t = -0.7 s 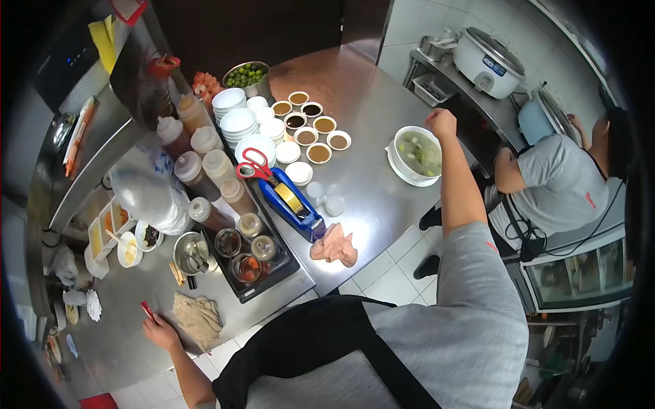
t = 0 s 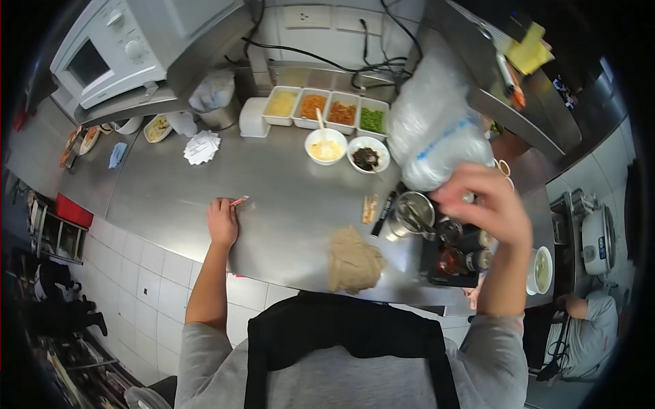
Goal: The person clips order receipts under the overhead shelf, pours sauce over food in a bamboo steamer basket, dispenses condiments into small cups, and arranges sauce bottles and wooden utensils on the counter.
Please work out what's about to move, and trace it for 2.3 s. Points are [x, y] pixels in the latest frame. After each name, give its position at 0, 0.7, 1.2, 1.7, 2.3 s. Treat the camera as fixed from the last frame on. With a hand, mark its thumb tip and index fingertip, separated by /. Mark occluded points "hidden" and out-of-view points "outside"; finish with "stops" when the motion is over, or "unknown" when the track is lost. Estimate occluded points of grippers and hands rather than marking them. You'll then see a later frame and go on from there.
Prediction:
red pen: [238, 201] [226, 197] stops
pinch of shredded ginger: hidden hidden [278, 97] [285, 93] [557, 228]
left hand: [232, 206]/[231, 203] [221, 202]/[218, 198] [221, 202]/[218, 197] [222, 202]/[219, 198] [226, 207]/[222, 203]
right hand: [448, 213]/[449, 202] [279, 100]/[285, 93] [276, 96]/[284, 88] [282, 90]/[286, 88] [552, 230]/[549, 224]

